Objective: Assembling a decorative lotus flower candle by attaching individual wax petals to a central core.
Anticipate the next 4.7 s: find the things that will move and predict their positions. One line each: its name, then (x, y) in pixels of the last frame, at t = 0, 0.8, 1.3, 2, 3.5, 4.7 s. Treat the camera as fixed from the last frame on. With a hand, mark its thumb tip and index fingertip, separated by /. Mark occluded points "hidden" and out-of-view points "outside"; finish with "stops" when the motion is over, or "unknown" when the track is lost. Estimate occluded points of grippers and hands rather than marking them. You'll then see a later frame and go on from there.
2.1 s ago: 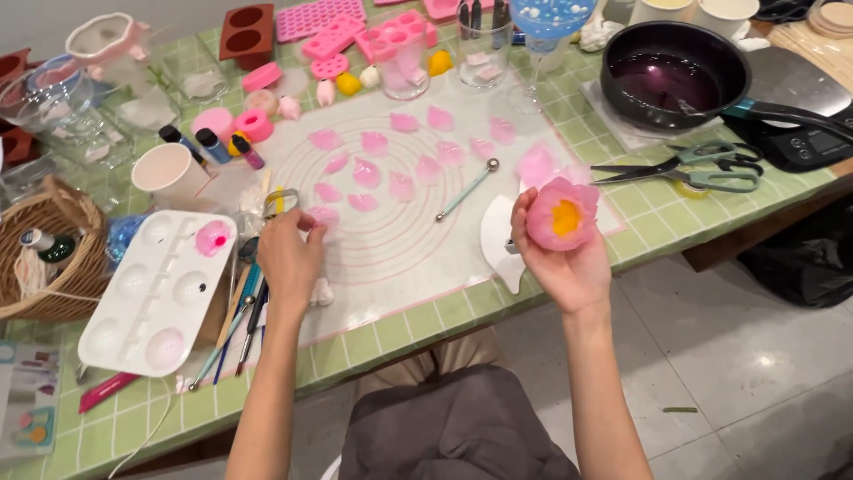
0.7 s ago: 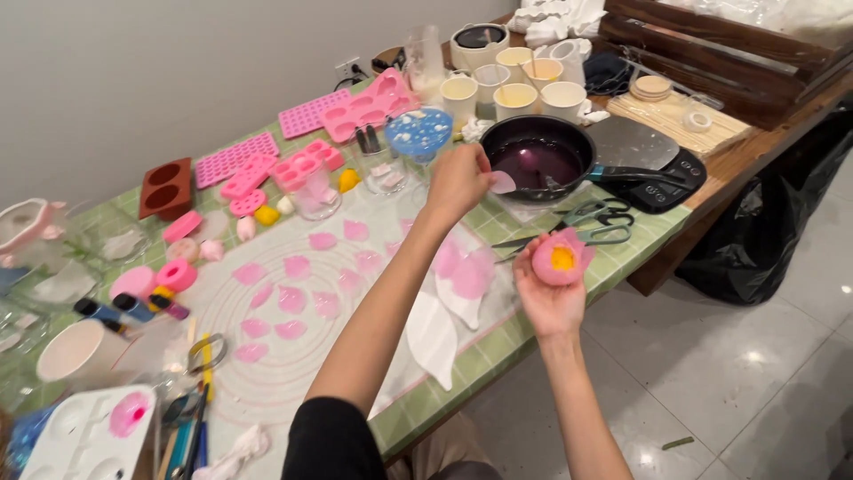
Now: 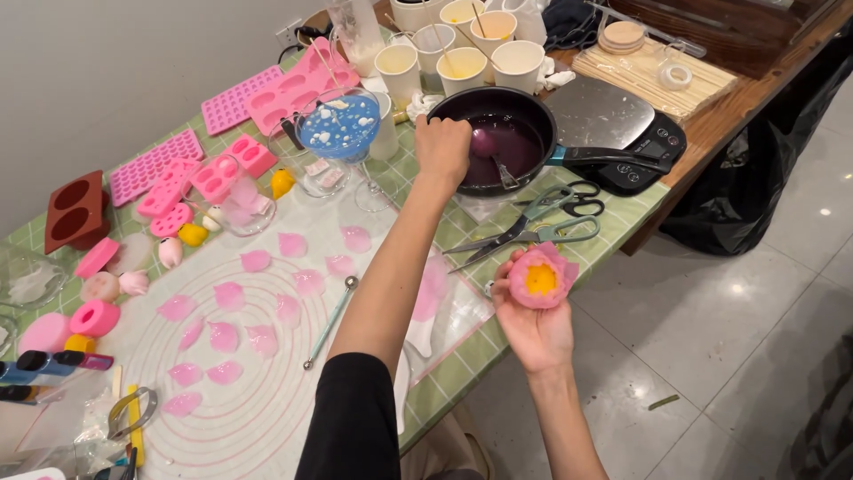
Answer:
pink wax lotus flower with yellow core: (541, 279) (544, 286) (541, 285) (489, 319) (367, 385) (356, 368)
small pink wax petal: (476, 141) (478, 144) (468, 157) (403, 196) (305, 405) (305, 371)
left hand: (451, 145)/(458, 146) (452, 148)/(460, 147) (449, 144)/(456, 144) (389, 186)/(381, 182) (299, 393)/(297, 383) (288, 354)/(296, 349)
right hand: (553, 265)/(533, 249) (559, 276)/(539, 250) (554, 278)/(531, 254) (504, 299)/(477, 280) (394, 360)/(351, 352) (381, 344)/(338, 336)

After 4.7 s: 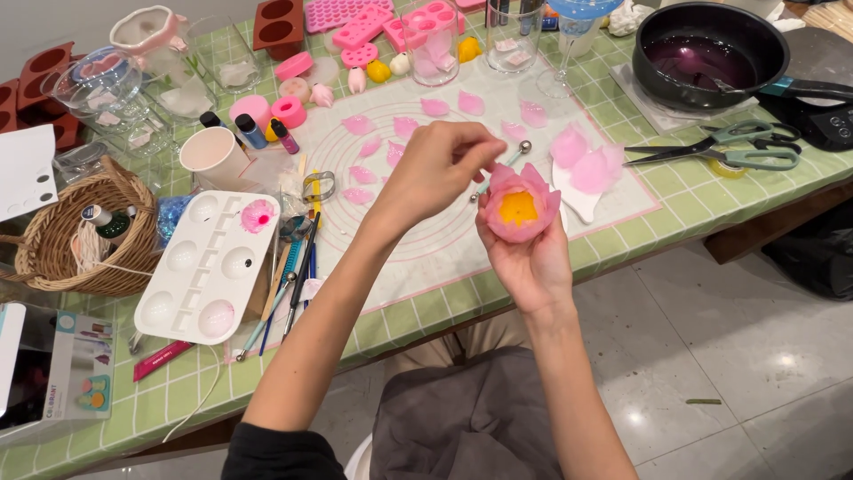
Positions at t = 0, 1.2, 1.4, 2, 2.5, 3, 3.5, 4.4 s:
small pink wax petal: (501, 177) (507, 180) (509, 180) (509, 185) (514, 186) stops
left hand: (499, 153)/(496, 157) (501, 168)/(503, 166) (506, 171)/(503, 165) (512, 197)/(511, 163) (509, 180)/(512, 172) stops
right hand: (554, 190)/(513, 173) (558, 189)/(511, 177) (560, 189)/(514, 175) (555, 192)/(521, 172) (565, 194)/(528, 177) (568, 195)/(533, 178) stops

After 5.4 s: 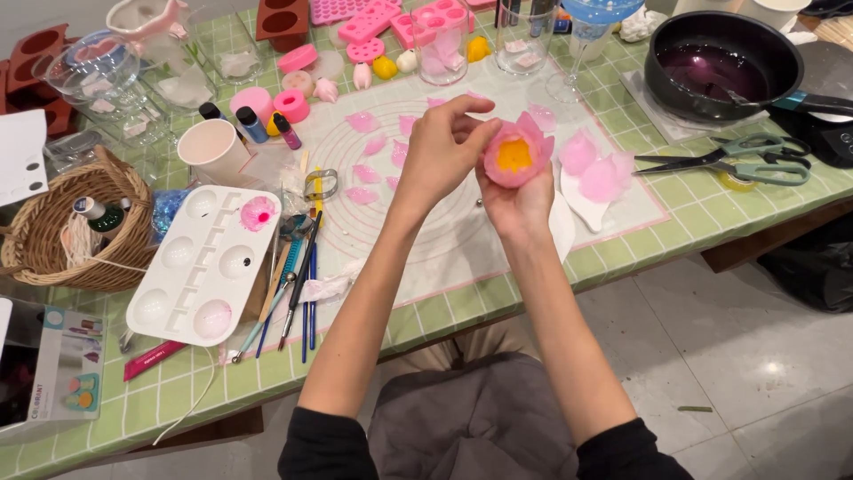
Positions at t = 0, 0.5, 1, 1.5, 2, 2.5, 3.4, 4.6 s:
pink wax lotus flower with yellow core: (516, 153) (529, 178) (540, 226) (548, 247) (540, 242) (536, 244) (565, 270) (560, 274)
left hand: (494, 123)/(490, 109) (510, 176)/(512, 122) (523, 218)/(530, 158) (544, 229)/(540, 204) (529, 194)/(528, 212) (526, 192)/(527, 213) (537, 271)/(574, 226) (530, 274)/(574, 239)
right hand: (538, 138)/(514, 123) (556, 166)/(530, 143) (566, 212)/(529, 197) (567, 229)/(536, 216) (554, 223)/(522, 211) (554, 222)/(518, 206) (624, 260)/(582, 237) (620, 257)/(578, 241)

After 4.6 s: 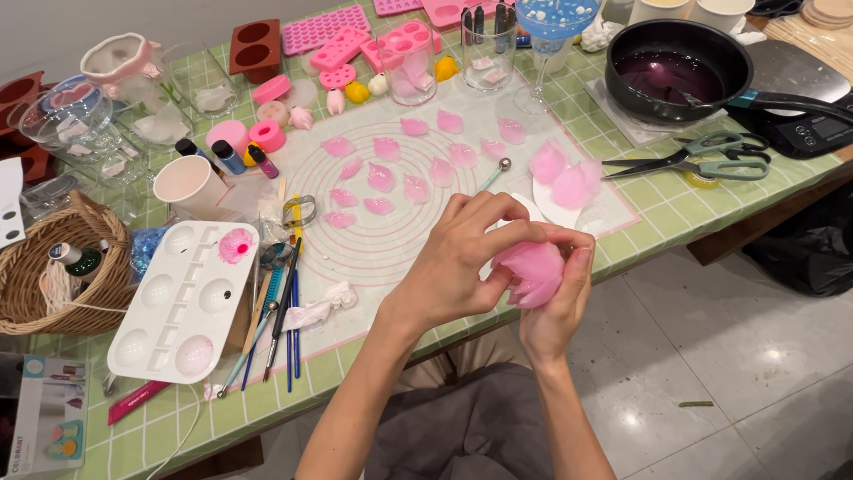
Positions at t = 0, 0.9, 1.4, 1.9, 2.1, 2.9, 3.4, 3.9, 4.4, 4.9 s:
pink wax lotus flower with yellow core: (532, 272) (501, 202) (484, 193) (496, 205) (502, 206) (510, 224) (504, 220) (531, 227) (544, 241) (547, 246)
small pink wax petal: (339, 219) (339, 219) (339, 219) (339, 219) (339, 219) (339, 219) (339, 219) (339, 219) (349, 214) (358, 223)
left hand: (503, 274)/(540, 237) (470, 222)/(471, 143) (455, 195)/(443, 153) (463, 215)/(454, 164) (491, 251)/(469, 171) (495, 258)/(484, 191) (471, 245)/(470, 178) (344, 217)/(348, 200) (354, 232)/(348, 210) (353, 228)/(352, 217)
right hand: (589, 251)/(549, 239) (525, 184)/(498, 174) (498, 188)/(475, 173) (510, 198)/(487, 183) (517, 204)/(490, 188) (531, 213)/(500, 201) (533, 210)/(489, 198) (560, 210)/(535, 194) (575, 220)/(550, 203) (575, 218)/(556, 208)

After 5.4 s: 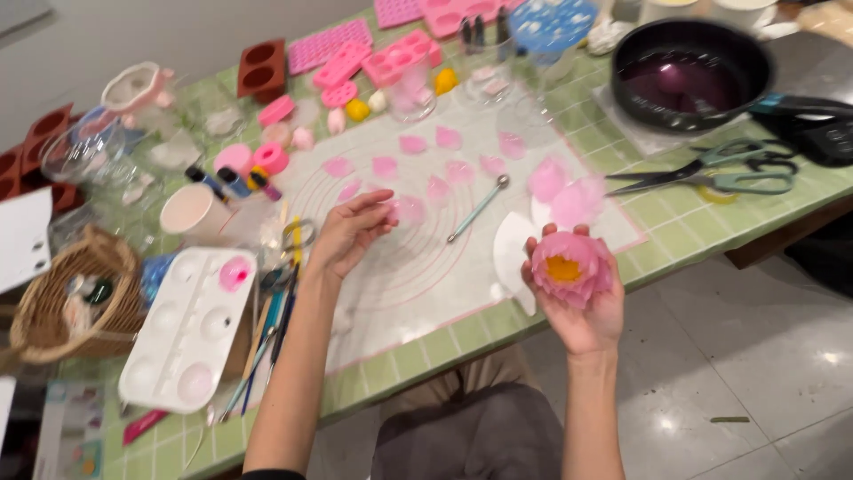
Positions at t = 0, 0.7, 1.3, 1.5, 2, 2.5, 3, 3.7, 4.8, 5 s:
pink wax lotus flower with yellow core: (569, 268) (649, 269) (654, 264) (655, 264) (656, 268) (602, 270) (568, 287) (546, 266) stops
small pink wax petal: (391, 211) (647, 76) (649, 82) (650, 81) (654, 71) (609, 164) (550, 241) (529, 232) (535, 237) (536, 237)
left hand: (380, 209)/(388, 193) (624, 77)/(642, 62) (620, 90)/(637, 76) (620, 90)/(638, 74) (630, 76)/(653, 61) (592, 156)/(627, 118) (550, 233)/(581, 189) (525, 217)/(562, 176) (529, 227)/(571, 189) (528, 230)/(569, 193)
right hand: (600, 244)/(580, 232) (687, 250)/(664, 225) (693, 246)/(670, 221) (696, 246)/(672, 221) (692, 242)/(663, 227) (638, 240)/(589, 211) (606, 259)/(570, 240) (575, 244)/(526, 231) stops

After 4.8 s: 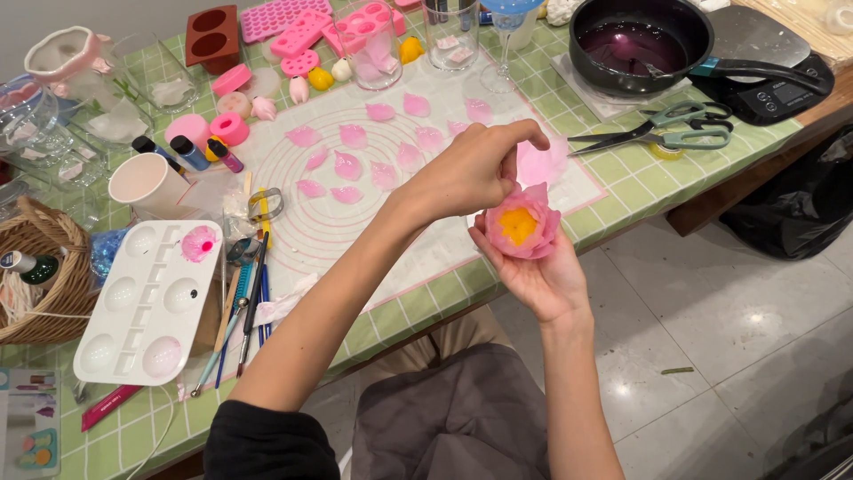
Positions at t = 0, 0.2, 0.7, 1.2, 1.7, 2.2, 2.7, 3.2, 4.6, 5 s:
pink wax lotus flower with yellow core: (521, 224) (521, 225) (524, 225) (520, 228) (526, 228) (539, 227) (536, 227) (524, 225) stops
left hand: (504, 186)/(544, 146) (504, 190)/(542, 151) (513, 190)/(532, 150) (511, 192)/(529, 152) (521, 190)/(528, 157) (490, 192)/(505, 166) (478, 198)/(490, 168) (472, 201)/(479, 167) (475, 204)/(477, 189) (469, 201)/(472, 187)
right hand: (543, 205)/(502, 200) (543, 206)/(503, 198) (546, 207)/(503, 203) (545, 207)/(502, 204) (547, 206)/(502, 202) (557, 206)/(519, 200) stops

